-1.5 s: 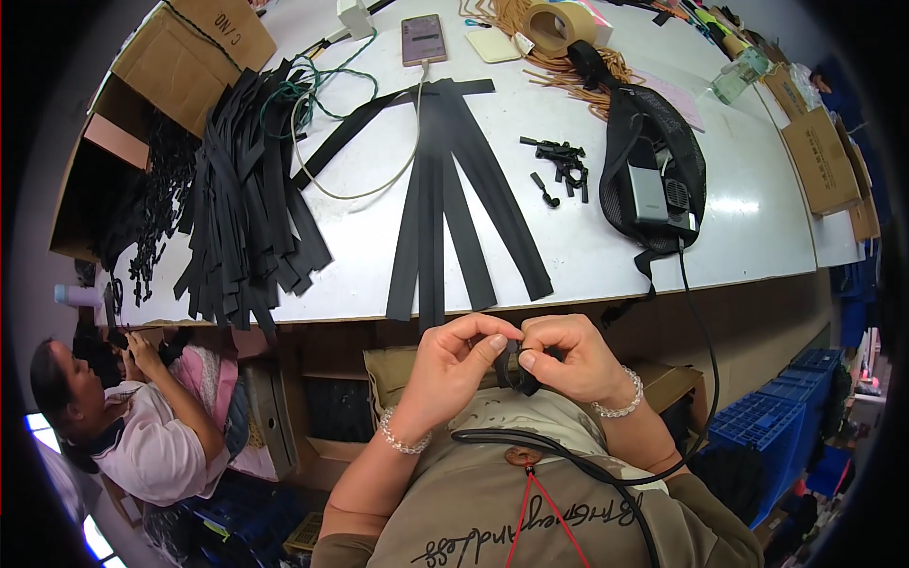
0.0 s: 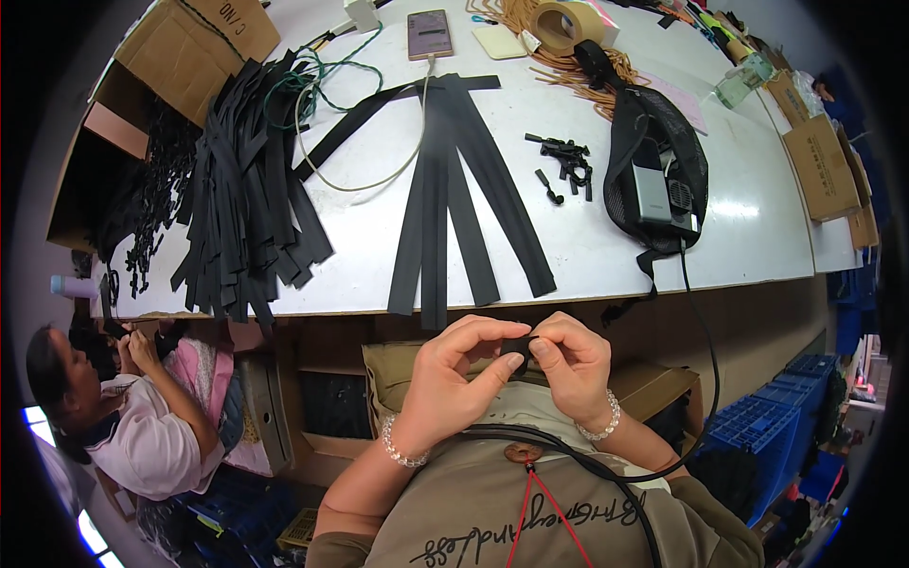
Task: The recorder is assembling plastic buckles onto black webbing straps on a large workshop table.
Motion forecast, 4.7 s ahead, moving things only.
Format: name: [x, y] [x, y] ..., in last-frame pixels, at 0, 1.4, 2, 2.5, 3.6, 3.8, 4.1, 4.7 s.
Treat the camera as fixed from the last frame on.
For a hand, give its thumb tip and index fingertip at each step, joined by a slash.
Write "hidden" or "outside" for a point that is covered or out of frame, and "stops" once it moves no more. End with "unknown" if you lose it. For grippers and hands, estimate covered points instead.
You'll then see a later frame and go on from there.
black webbing strap: [517, 355] [545, 354] [537, 341] [538, 341] [553, 338] [557, 342] [556, 351] [556, 356]
small black plastic buckle: hidden [545, 331] [539, 313] [540, 317] [558, 321] [563, 322] [558, 325] [547, 332]
left hand: [519, 359]/[525, 331] [537, 341]/[537, 334] [531, 318]/[535, 318] [530, 320]/[534, 317] [542, 338]/[542, 328] [546, 346]/[545, 336] [552, 357]/[547, 344] [550, 366]/[551, 357]
right hand: [533, 345]/[536, 346] [556, 335]/[553, 335] [549, 319]/[547, 317] [551, 317]/[550, 317] [566, 338]/[570, 332] [569, 344]/[574, 340] [565, 356]/[565, 336] [562, 361]/[559, 346]

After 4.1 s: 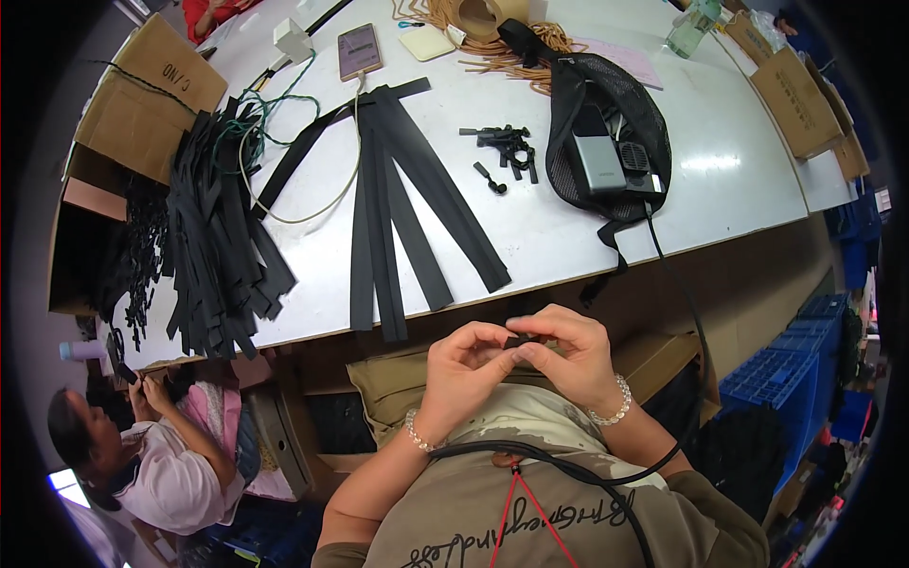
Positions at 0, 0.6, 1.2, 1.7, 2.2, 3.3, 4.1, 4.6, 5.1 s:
black webbing strap: [517, 345] [514, 351] [512, 356] [504, 355] [497, 364] [498, 350] [499, 339] stops
small black plastic buckle: [516, 318] [500, 328] [501, 334] [488, 331] [494, 340] [497, 318] [499, 310] [500, 310] [497, 324]
left hand: [515, 351]/[509, 339] [512, 361]/[510, 352] [508, 365]/[503, 357] [500, 363]/[495, 354] [493, 355]/[495, 329] [493, 330]/[493, 326] [489, 318]/[493, 314] [486, 312]/[495, 311] [496, 343]/[490, 337]
right hand: [527, 349]/[522, 328] [519, 356]/[514, 341] [519, 363]/[507, 345] [514, 358]/[502, 338] [509, 349]/[508, 352] [511, 326]/[509, 327] [510, 314]/[507, 312] [513, 307]/[510, 307] [514, 337]/[515, 330]

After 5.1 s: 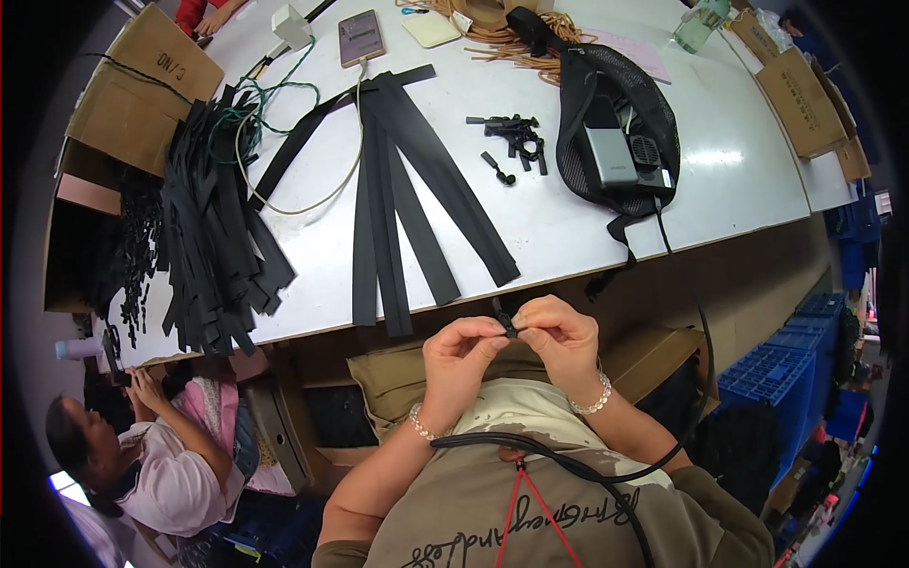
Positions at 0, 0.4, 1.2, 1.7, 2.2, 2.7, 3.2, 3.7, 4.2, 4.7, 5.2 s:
black webbing strap: [511, 334] [512, 338] [508, 343] [511, 347] [505, 343] [497, 343] [493, 328] [490, 335] [497, 349] [492, 344] [495, 337]
small black plastic buckle: [504, 319] [509, 321] [497, 331] [501, 327] [504, 332] [496, 326] [491, 317] [491, 317] [492, 316] [492, 316] [493, 303]
left hand: [503, 339]/[497, 332] [506, 345]/[501, 337] [510, 353]/[508, 346] [505, 351]/[500, 343] [506, 352]/[501, 343] [510, 349]/[504, 340] [501, 337]/[496, 325] [485, 330]/[484, 307] [491, 342]/[496, 325] [489, 326]/[489, 317] [484, 313]/[486, 309]
right hand: [522, 333]/[523, 326] [525, 340]/[526, 331] [524, 339]/[512, 334] [517, 356]/[514, 334] [519, 354]/[520, 332] [515, 342]/[513, 331] [511, 326]/[506, 313] [510, 326]/[503, 327] [510, 334]/[509, 341] [504, 320]/[503, 324] [505, 307]/[503, 310]

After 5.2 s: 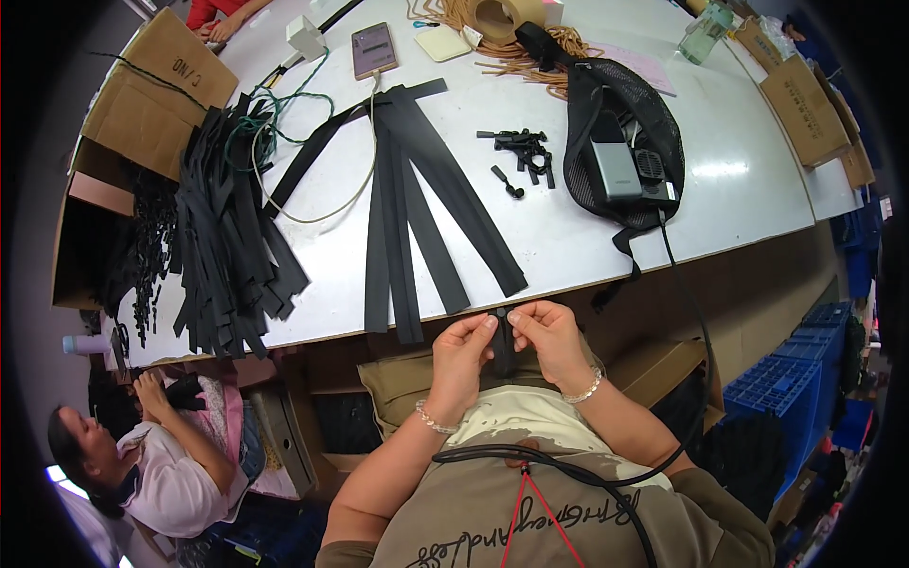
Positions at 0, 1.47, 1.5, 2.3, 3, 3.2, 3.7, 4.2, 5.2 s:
black webbing strap: [503, 345] [510, 338] [510, 338] [511, 339] [509, 349] [508, 356] [512, 367] [505, 351] [502, 344]
small black plastic buckle: [501, 312] [511, 324] [512, 324] [504, 330] [507, 334] [506, 332] [504, 329] [502, 326] [500, 316]
left hand: [493, 322]/[494, 319] [510, 346]/[505, 338] [510, 346]/[506, 338] [513, 350]/[507, 344] [503, 359]/[500, 337] [500, 364]/[500, 346] [504, 362]/[505, 347] [494, 337]/[492, 324] [490, 321]/[493, 321]
right hand: [513, 316]/[511, 319] [528, 337]/[528, 331] [529, 337]/[527, 331] [528, 334]/[516, 328] [523, 351]/[522, 339] [523, 356]/[524, 347] [519, 350]/[520, 353] [511, 336]/[511, 335] [513, 317]/[511, 314]

